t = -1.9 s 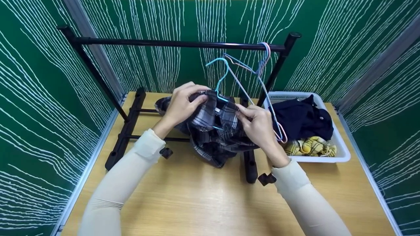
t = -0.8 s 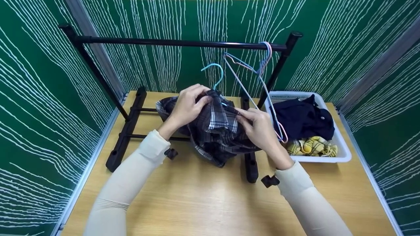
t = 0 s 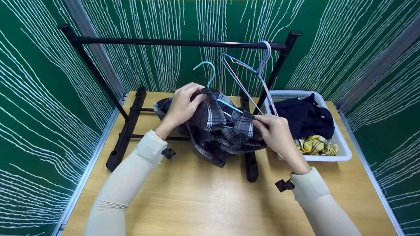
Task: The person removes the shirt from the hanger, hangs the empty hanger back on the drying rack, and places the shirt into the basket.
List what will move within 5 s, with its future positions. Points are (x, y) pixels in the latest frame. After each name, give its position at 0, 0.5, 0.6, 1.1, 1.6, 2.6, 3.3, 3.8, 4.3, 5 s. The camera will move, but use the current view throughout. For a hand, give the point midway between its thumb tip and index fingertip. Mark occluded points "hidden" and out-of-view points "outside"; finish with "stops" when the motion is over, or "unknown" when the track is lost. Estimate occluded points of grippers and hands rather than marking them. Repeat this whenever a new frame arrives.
turquoise wire hanger: (215, 103) (214, 103) (214, 103) (214, 102) (213, 103) (211, 103) (207, 102) stops
left hand: (215, 92) (215, 92) (215, 92) (216, 91) (216, 93) (213, 91) (209, 88) (206, 87) stops
right hand: (261, 118) (266, 119) (267, 120) (262, 110) (264, 115) (271, 119) (271, 116) (270, 116) (266, 118) (264, 109)

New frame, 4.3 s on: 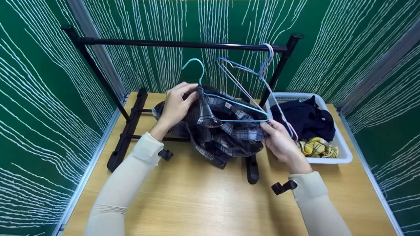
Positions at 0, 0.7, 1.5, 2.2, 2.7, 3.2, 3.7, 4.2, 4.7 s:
turquoise wire hanger: (206, 102) (206, 102) (212, 107) (220, 110) (232, 110) (245, 109) (250, 108) (253, 109) (258, 107)
left hand: (208, 88) (207, 89) (215, 93) (222, 97) (221, 96) (215, 96) (208, 95) (203, 98) (201, 107)
right hand: (267, 120) (265, 111) (246, 111) (249, 113) (263, 113) (276, 112) (284, 112) (287, 114) (291, 113)

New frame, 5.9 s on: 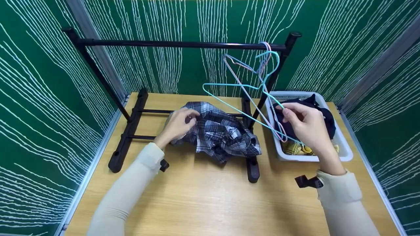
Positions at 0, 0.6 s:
left hand: (206, 116) (196, 79)

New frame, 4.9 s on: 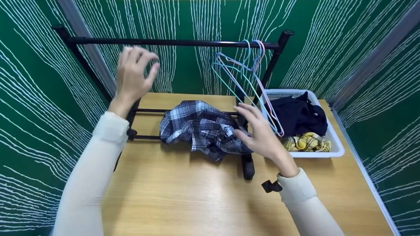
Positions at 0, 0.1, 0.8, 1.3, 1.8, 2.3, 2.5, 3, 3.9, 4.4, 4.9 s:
dark plaid shirt: (205, 128) (205, 128) (205, 128) (207, 127) (207, 127) (206, 129) (208, 128) (214, 126) (246, 146) (280, 142) (322, 127)
left hand: (166, 58) (172, 68) (191, 117) (201, 116) (210, 123) (212, 123) (215, 124) (221, 121) (250, 135) (282, 134) (320, 125)
right hand: (243, 117) (240, 121) (234, 136) (228, 131) (222, 131) (223, 132) (224, 132) (231, 129) (264, 143) (299, 143) (345, 127)

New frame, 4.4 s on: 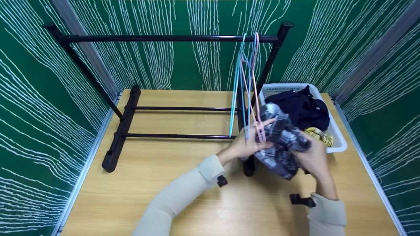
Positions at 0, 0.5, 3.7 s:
dark plaid shirt: (280, 139) (323, 123) (300, 121)
left hand: (283, 130) (321, 120) (302, 136)
right hand: (300, 139) (348, 122) (324, 135)

